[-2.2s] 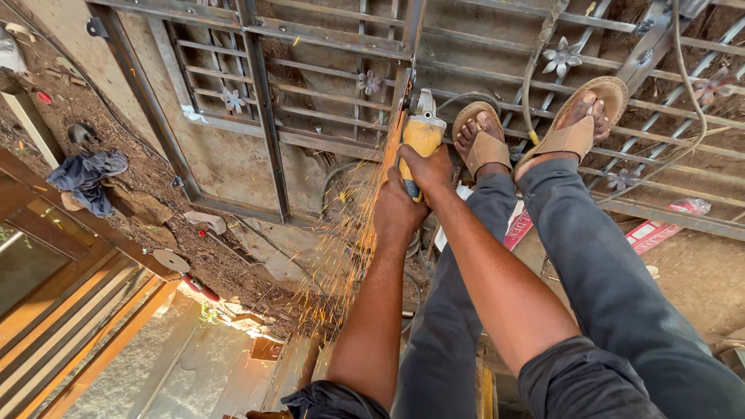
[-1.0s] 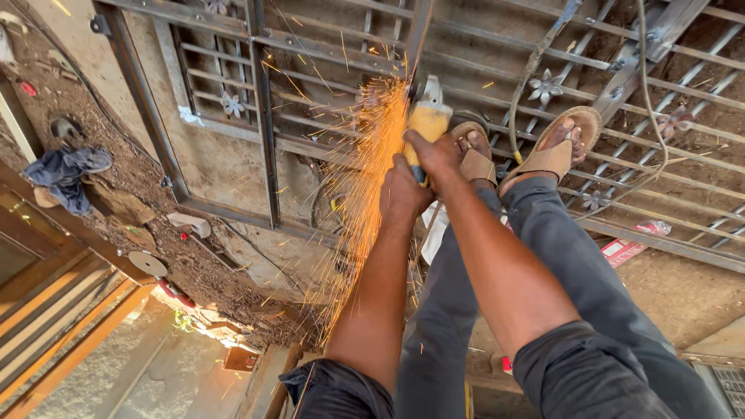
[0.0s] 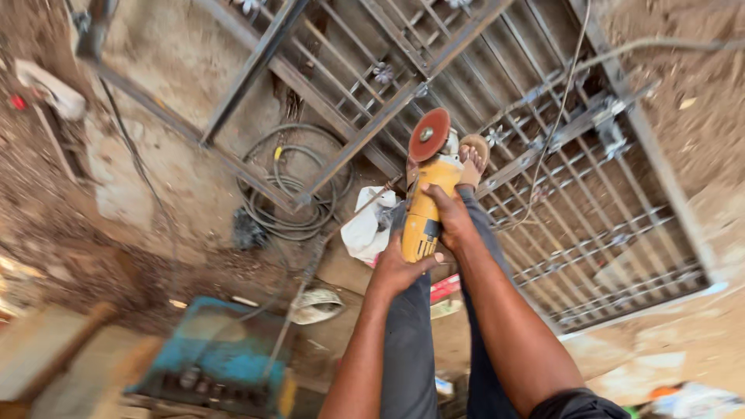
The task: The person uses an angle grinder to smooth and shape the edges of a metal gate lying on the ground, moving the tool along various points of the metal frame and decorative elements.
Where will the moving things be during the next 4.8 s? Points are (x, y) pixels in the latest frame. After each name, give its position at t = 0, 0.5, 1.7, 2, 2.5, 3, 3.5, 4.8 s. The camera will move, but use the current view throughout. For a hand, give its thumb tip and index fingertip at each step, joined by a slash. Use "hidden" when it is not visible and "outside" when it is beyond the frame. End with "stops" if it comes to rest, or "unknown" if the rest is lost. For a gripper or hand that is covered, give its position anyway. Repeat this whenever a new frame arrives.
yellow angle grinder: (433, 186) (430, 202) (302, 230) (303, 215) (311, 170) (314, 175) (311, 180) (305, 185)
left hand: (439, 258)/(411, 228) (460, 273)/(421, 251) (322, 251)/(342, 233) (302, 218)/(325, 231) (300, 161)/(320, 186) (305, 165)/(324, 190) (305, 167)/(323, 190) (300, 172)/(322, 186)
right hand: (425, 186)/(422, 185) (422, 198)/(418, 197) (309, 246)/(310, 215) (319, 226)/(311, 190) (330, 173)/(320, 141) (332, 178)/(318, 150) (325, 184)/(311, 160) (318, 190)/(305, 163)

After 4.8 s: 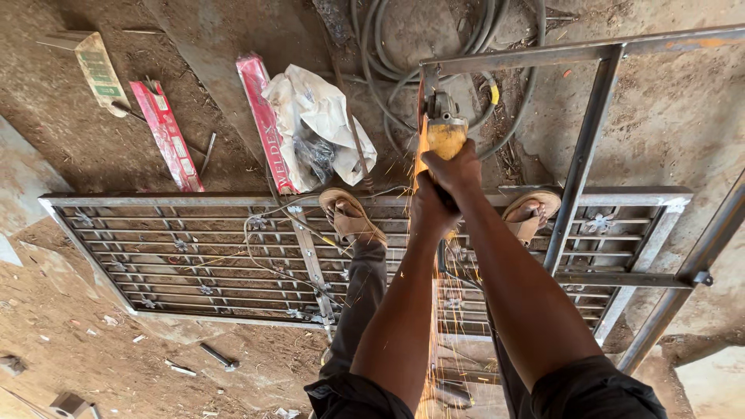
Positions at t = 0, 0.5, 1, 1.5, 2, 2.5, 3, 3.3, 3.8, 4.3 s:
yellow angle grinder: (445, 142) (444, 161) (443, 160) (444, 168) (444, 166) (443, 155) (444, 145) (445, 136) (450, 184) (449, 154)
left hand: (472, 198)/(432, 180) (472, 214)/(432, 195) (470, 216)/(432, 196) (470, 222)/(433, 199) (470, 221)/(433, 204) (472, 209)/(431, 189) (472, 200)/(432, 181) (473, 192)/(434, 174) (479, 234)/(443, 217) (478, 207)/(440, 194)
right hand: (427, 155)/(461, 144) (427, 173)/(463, 159) (426, 174)/(459, 162) (427, 182)/(459, 171) (426, 180)/(463, 167) (427, 168)/(460, 157) (427, 159)/(462, 147) (426, 150)/(461, 138) (434, 195)/(468, 181) (431, 167)/(464, 157)

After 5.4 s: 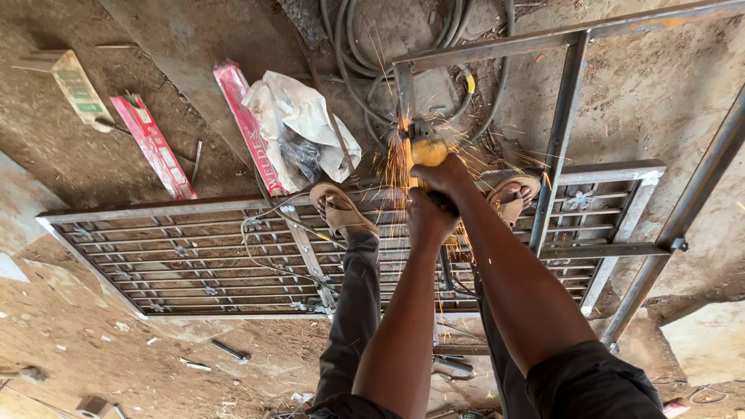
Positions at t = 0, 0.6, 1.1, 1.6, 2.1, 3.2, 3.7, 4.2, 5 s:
yellow angle grinder: (427, 156) (426, 156) (423, 158) (424, 161) (417, 153) (422, 160) (417, 153) (417, 142) (425, 155)
left hand: (462, 208)/(420, 196) (457, 209)/(419, 196) (452, 213)/(412, 195) (451, 213)/(415, 195) (443, 209)/(408, 188) (450, 211)/(415, 197) (441, 208)/(408, 187) (444, 195)/(407, 177) (455, 207)/(418, 195)
right hand: (412, 173)/(428, 169) (409, 173)/(441, 159) (407, 174)/(441, 162) (408, 173)/(436, 156) (401, 167)/(437, 152) (407, 173)/(435, 158) (402, 167)/(440, 150) (400, 152)/(435, 139) (409, 169)/(442, 155)

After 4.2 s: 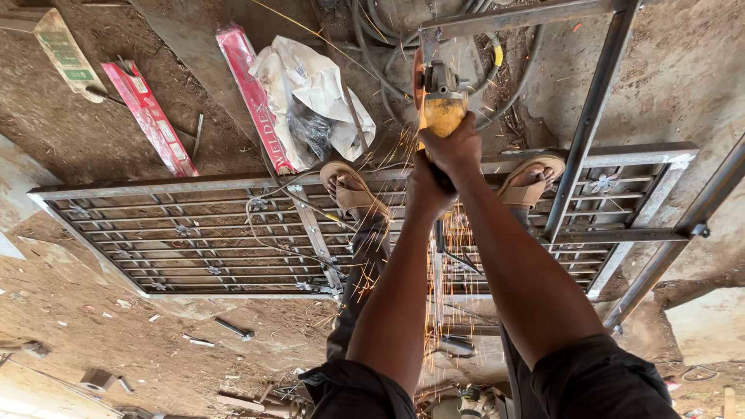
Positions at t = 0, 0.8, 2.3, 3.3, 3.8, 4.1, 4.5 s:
yellow angle grinder: (442, 119) (449, 134) (448, 143) (444, 109) (444, 107) (445, 103) (444, 109)
left hand: (470, 177)/(429, 157) (480, 190)/(440, 176) (479, 197)/(436, 182) (472, 172)/(431, 156) (470, 171)/(432, 156) (470, 166)/(433, 151) (470, 173)/(432, 157)
right hand: (424, 130)/(460, 116) (431, 149)/(464, 134) (431, 158)/(471, 146) (425, 128)/(465, 117) (424, 124)/(469, 111) (424, 117)/(466, 106) (425, 126)/(466, 116)

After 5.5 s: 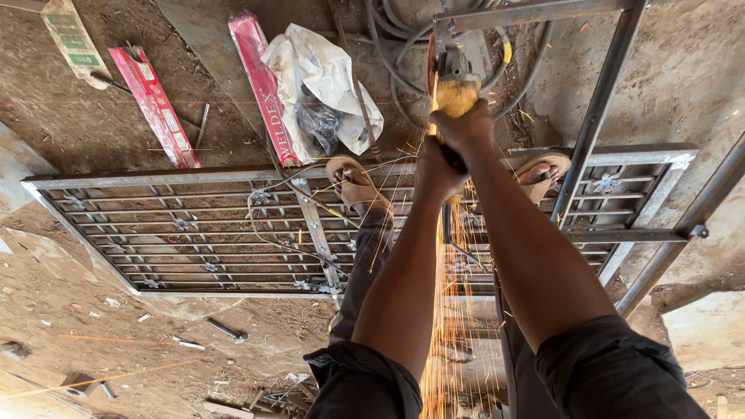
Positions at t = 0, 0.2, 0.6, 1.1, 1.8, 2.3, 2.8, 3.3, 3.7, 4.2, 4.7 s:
yellow angle grinder: (455, 100) (454, 107) (457, 93) (456, 114) (460, 150) (457, 126) (457, 120) (479, 210) (596, 253) (731, 265) outside
left hand: (479, 162)/(440, 146) (477, 169)/(440, 152) (480, 158)/(441, 141) (480, 173)/(440, 158) (488, 206)/(447, 190) (491, 185)/(445, 170) (489, 177)/(438, 164) (507, 268)/(466, 246) (638, 349)/(556, 291) outside/(675, 291) outside
right hand: (434, 116)/(475, 105) (433, 121)/(476, 111) (439, 109)/(477, 102) (435, 128)/(473, 120) (441, 165)/(473, 159) (440, 144)/(470, 142) (438, 136)/(467, 140) (456, 221)/(464, 213) (569, 260)/(569, 250) (695, 260)/(685, 249) outside

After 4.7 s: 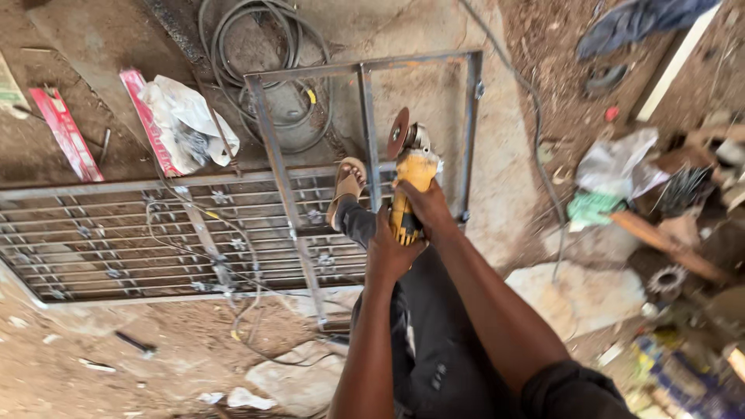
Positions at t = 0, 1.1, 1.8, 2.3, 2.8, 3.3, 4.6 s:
yellow angle grinder: (414, 178) (515, 142) (500, 129) (502, 123) (502, 125) (502, 119) (502, 115)
left hand: (427, 240)/(384, 200) (548, 172)/(514, 162) (523, 159)/(490, 147) (526, 152)/(496, 142) (527, 154)/(496, 144) (528, 149)/(499, 142) (530, 148)/(498, 141)
right hand: (401, 182)/(405, 174) (501, 157)/(514, 153) (486, 141)/(502, 137) (489, 135)/(505, 131) (489, 139)/(504, 135) (489, 133)/(504, 129) (489, 128)/(505, 127)

